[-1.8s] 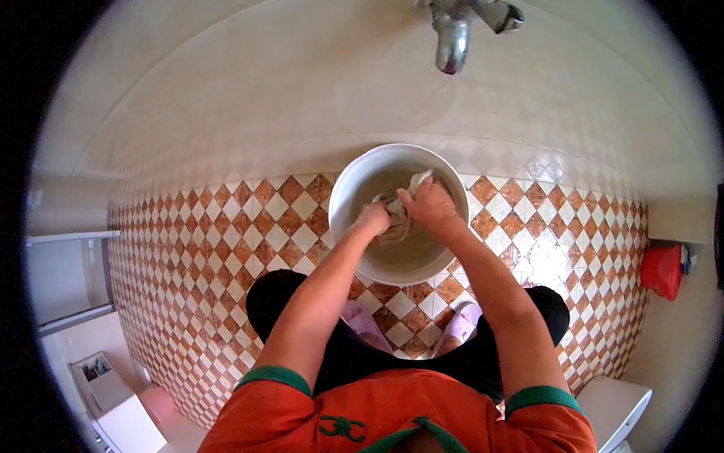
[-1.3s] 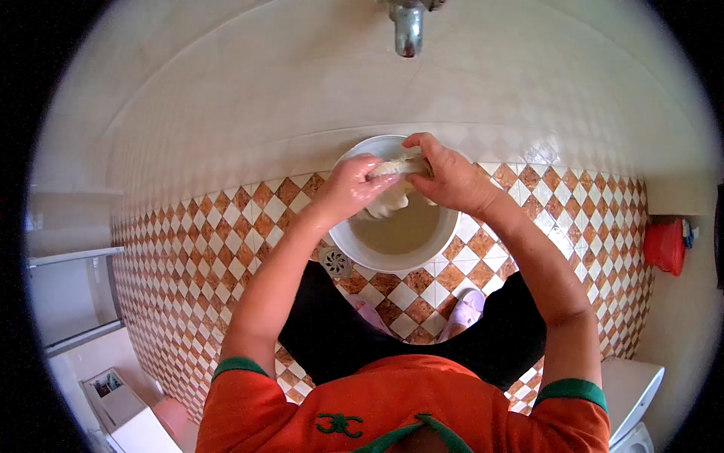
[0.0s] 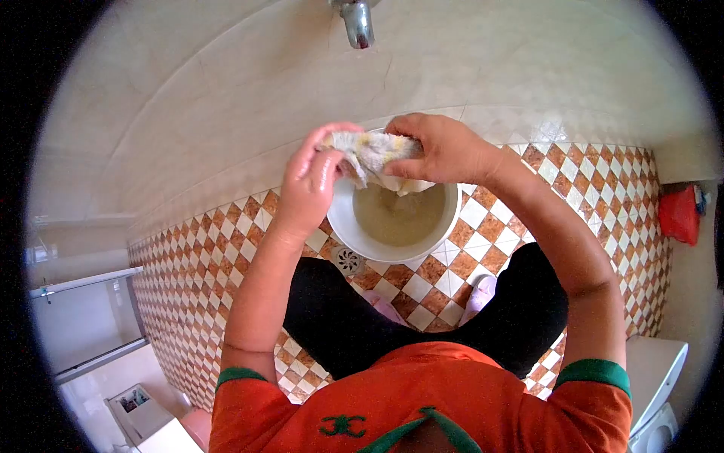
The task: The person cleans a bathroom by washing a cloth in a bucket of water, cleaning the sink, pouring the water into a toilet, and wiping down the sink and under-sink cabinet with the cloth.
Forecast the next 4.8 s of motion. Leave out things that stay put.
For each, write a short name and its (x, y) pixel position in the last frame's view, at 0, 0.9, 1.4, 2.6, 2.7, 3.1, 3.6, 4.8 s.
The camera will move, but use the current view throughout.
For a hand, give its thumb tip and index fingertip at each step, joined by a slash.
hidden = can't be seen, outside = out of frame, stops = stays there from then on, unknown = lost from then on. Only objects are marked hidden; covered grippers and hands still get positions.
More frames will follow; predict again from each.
white and yellow striped cloth: (371, 157) (335, 144) (390, 172) (336, 147) (335, 134) (379, 175) (389, 191) (384, 185)
left hand: (344, 150)/(356, 132) (213, 148)/(219, 118) (383, 181)/(382, 180) (196, 144)/(200, 119) (182, 137)/(186, 108) (347, 160)/(352, 154) (382, 208)/(381, 200) (371, 193)/(365, 191)
right hand: (394, 162)/(399, 143) (439, 92)/(418, 71) (398, 179)/(399, 170) (475, 79)/(447, 65) (482, 53)/(453, 33) (409, 152)/(404, 150) (402, 201)/(404, 198) (394, 192)/(398, 171)

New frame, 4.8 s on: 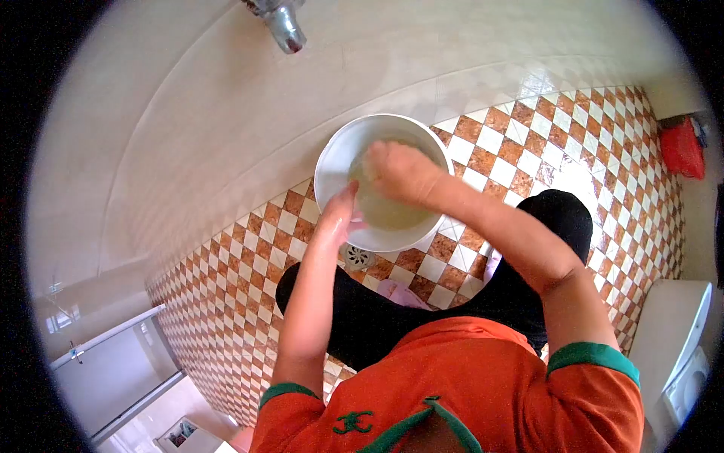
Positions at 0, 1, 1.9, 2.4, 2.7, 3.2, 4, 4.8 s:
white and yellow striped cloth: (369, 176) (380, 184) (378, 175) (374, 185) (379, 195) (396, 183) (519, 150) outside
white plastic bucket: (385, 185) (385, 185) (385, 185) (385, 185) (385, 185) (385, 185) (406, 186) (538, 231)
left hand: (359, 186)/(355, 185) (365, 181)/(386, 175) (376, 173)/(371, 166) (409, 210)/(406, 205) (412, 216)/(409, 211) (397, 223)/(412, 210) (356, 207)/(351, 196) (512, 240)/(496, 223)
right hand: (380, 181)/(380, 158) (389, 141)/(367, 156) (367, 154)/(362, 159) (348, 195)/(344, 198) (366, 196)/(367, 192) (379, 152)/(380, 149) (561, 139)/(551, 141) outside

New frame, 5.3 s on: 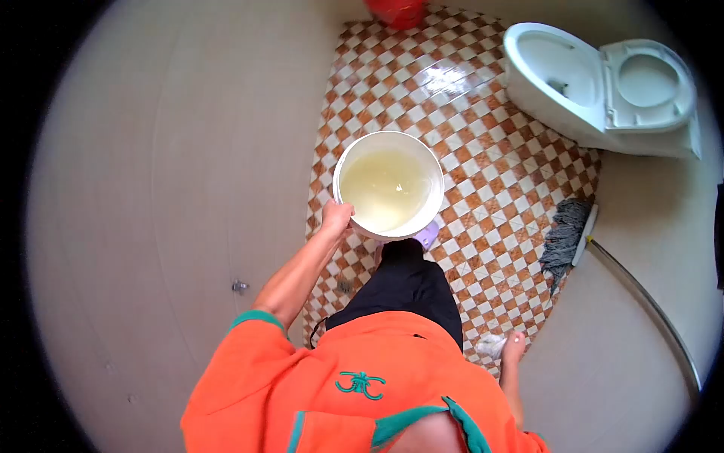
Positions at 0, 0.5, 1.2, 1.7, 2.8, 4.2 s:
white and yellow striped cloth: (491, 347) (552, 316) (625, 247) (640, 217) (643, 208) (645, 195)
white plastic bucket: (388, 186) (504, 94) (554, 70) (568, 66) (587, 67) (577, 47)
left hand: (351, 209)/(352, 204) (472, 102)/(465, 103) (536, 66)/(525, 69) (556, 51)/(543, 57) (582, 37)/(572, 41) (568, 41)/(554, 51)
right hand: (512, 333)/(511, 335) (576, 302)/(574, 305) (635, 232)/(634, 235) (647, 203)/(645, 207) (649, 194)/(647, 198) (647, 173)/(647, 178)

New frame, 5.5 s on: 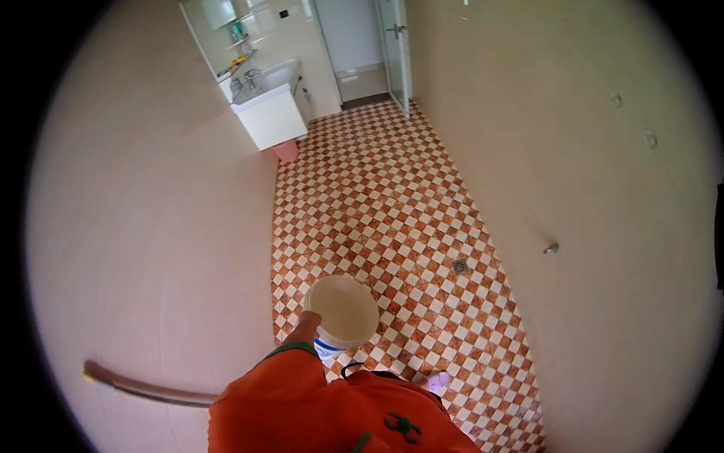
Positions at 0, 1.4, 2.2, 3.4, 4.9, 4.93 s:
white and yellow striped cloth: hidden outside hidden (444, 185) (253, 100) (250, 102)
white plastic bucket: (340, 315) (476, 296) (335, 305) (303, 258) (276, 177) (277, 177)
left hand: (318, 326)/(315, 321) (510, 338)/(508, 338) (325, 306)/(325, 303) (302, 266)/(303, 267) (281, 165)/(282, 172) (282, 164)/(284, 171)
right hand: (507, 411)/(508, 411) outside (503, 419)/(501, 422) (444, 181)/(448, 183) (260, 102)/(259, 103) (256, 104)/(255, 105)

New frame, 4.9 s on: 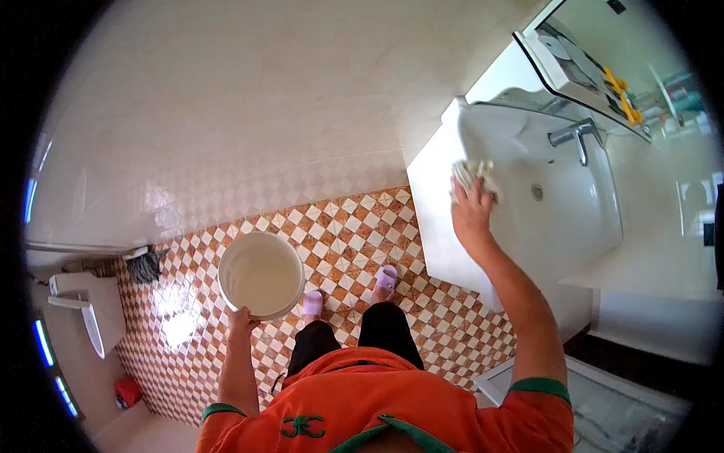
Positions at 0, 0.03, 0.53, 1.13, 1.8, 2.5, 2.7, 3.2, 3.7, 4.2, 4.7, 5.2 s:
white and yellow striped cloth: (475, 179) (470, 166) (488, 178) (498, 132) (498, 219) (588, 256) (566, 270) (614, 240) (598, 257) (591, 267) (609, 218) (594, 161)
white plastic bucket: (261, 276) (263, 279) (296, 309) (343, 247) (327, 279) stops
left hand: (247, 310)/(245, 306) (250, 313)/(248, 309) (293, 337)/(292, 336) (335, 276)/(335, 276) (329, 292)/(322, 282) (313, 315)/(313, 316) (370, 282)/(354, 278) (476, 237)/(460, 223) (468, 235)/(449, 223) (453, 233)/(435, 220) (458, 242)/(441, 231) (482, 243)/(465, 235)
right hand: (459, 208)/(461, 200) (456, 194)/(458, 186) (488, 202)/(484, 185) (486, 144)/(500, 130) (497, 251)/(496, 237) (566, 266)/(573, 252) (550, 287)/(562, 270) (602, 251)/(606, 242) (594, 256)/(592, 256) (588, 272)/(587, 266) (605, 221)/(610, 214) (590, 162)/(594, 156)

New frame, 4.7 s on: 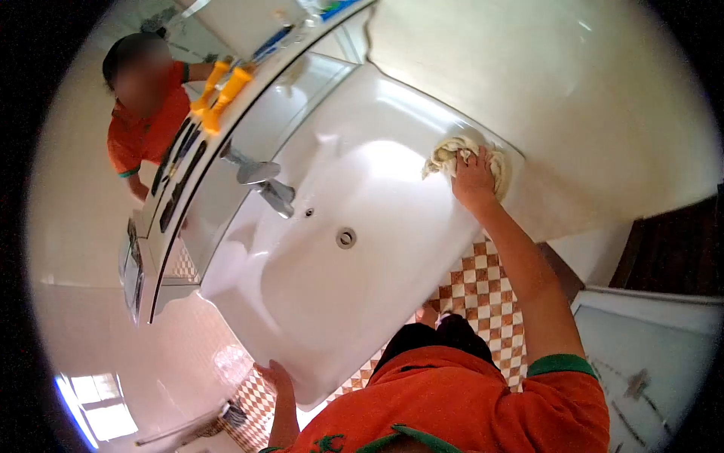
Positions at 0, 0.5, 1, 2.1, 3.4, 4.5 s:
white and yellow striped cloth: (464, 161) (379, 117) (358, 113) (261, 231) (221, 302) (407, 274)
left hand: (270, 363)/(253, 365) (270, 364)/(255, 366) (268, 363)/(252, 366) (266, 362)/(252, 366) (264, 364)/(253, 366) (276, 368)/(270, 369)
right hand: (456, 175)/(462, 152) (371, 129)/(375, 111) (358, 135)/(356, 121) (263, 234)/(261, 218) (228, 312)/(219, 314) (425, 285)/(411, 276)

